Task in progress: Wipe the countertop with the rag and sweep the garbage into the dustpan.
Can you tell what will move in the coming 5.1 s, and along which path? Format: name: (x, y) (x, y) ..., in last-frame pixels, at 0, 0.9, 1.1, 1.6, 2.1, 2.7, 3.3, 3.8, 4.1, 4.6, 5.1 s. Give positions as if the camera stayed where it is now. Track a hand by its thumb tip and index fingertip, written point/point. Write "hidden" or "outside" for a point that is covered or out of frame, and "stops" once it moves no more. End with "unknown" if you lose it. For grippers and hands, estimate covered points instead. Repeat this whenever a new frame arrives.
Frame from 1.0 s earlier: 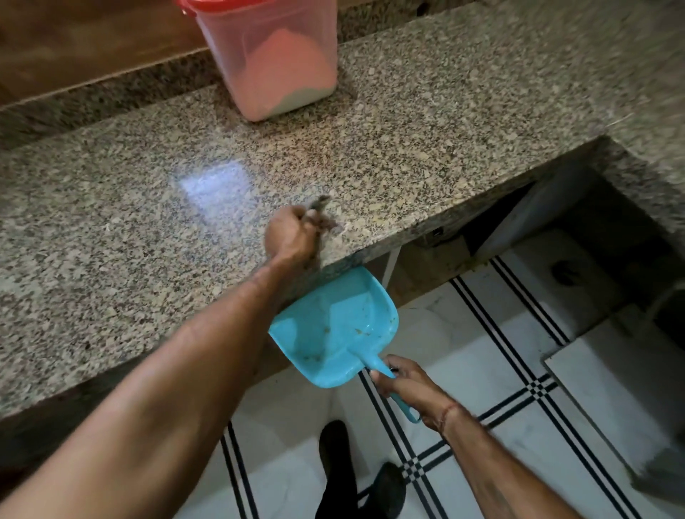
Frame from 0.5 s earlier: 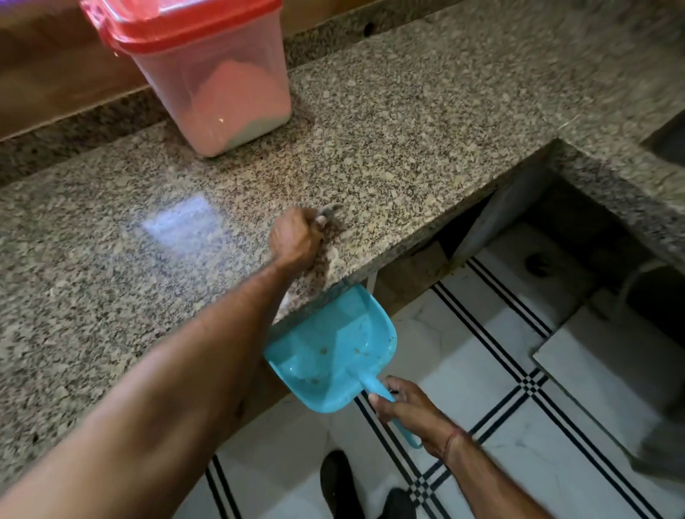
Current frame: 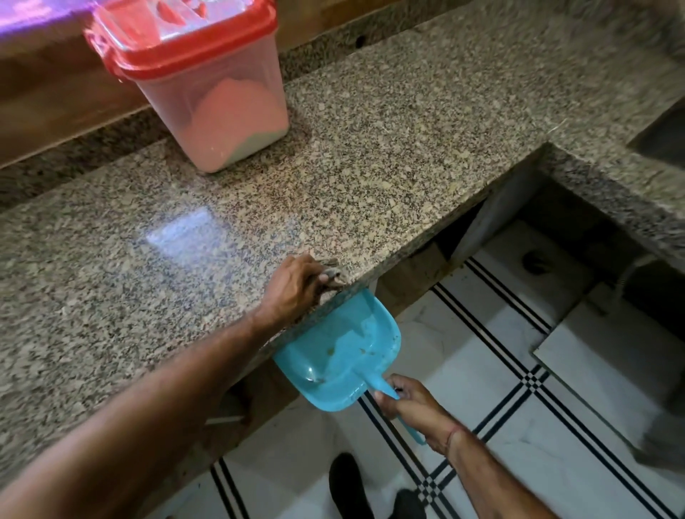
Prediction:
patterned cloth rag: (326, 275) (315, 286) (320, 287) (278, 283) (312, 271) (325, 277) (319, 311) (318, 283) (329, 363) (205, 483) outside
blue plastic dustpan: (340, 351) (338, 370) (344, 365) (335, 369) (335, 368) (347, 368) (347, 369) (346, 374) (357, 386) (277, 499) outside
left hand: (328, 274)/(325, 284) (309, 281)/(306, 298) (312, 279)/(311, 296) (260, 276)/(265, 280) (301, 268)/(299, 276) (317, 267)/(310, 287) (306, 311)/(302, 305) (308, 282)/(310, 291) (319, 355)/(321, 358) (186, 488)/(206, 501) outside
right hand: (378, 397)/(381, 400) (374, 401)/(374, 404) (372, 393)/(374, 396) (366, 403)/(368, 408) (367, 404)/(367, 407) (380, 395)/(384, 399) (374, 405)/(376, 407) (380, 410)/(381, 413) (380, 424)/(383, 426) outside outside

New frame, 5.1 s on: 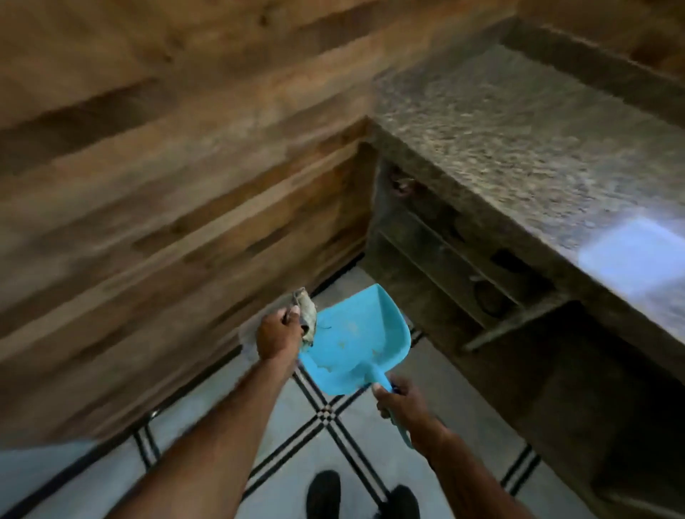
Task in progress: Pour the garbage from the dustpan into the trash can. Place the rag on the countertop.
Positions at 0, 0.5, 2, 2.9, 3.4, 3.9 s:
patterned cloth rag: (305, 316) (229, 338) (236, 355) (265, 207) (435, 132) (474, 173)
blue plastic dustpan: (354, 342) (271, 335) (255, 336) (232, 315) hidden hidden
left hand: (293, 308)/(292, 315) (217, 336)/(225, 342) (227, 356)/(233, 355) (259, 187)/(270, 201) (421, 145)/(411, 115) (463, 175)/(465, 161)
right hand: (371, 390)/(381, 402) (289, 354)/(294, 356) (274, 360)/(282, 349) (269, 192)/(271, 208) (452, 127)/(458, 114) (486, 180)/(491, 164)

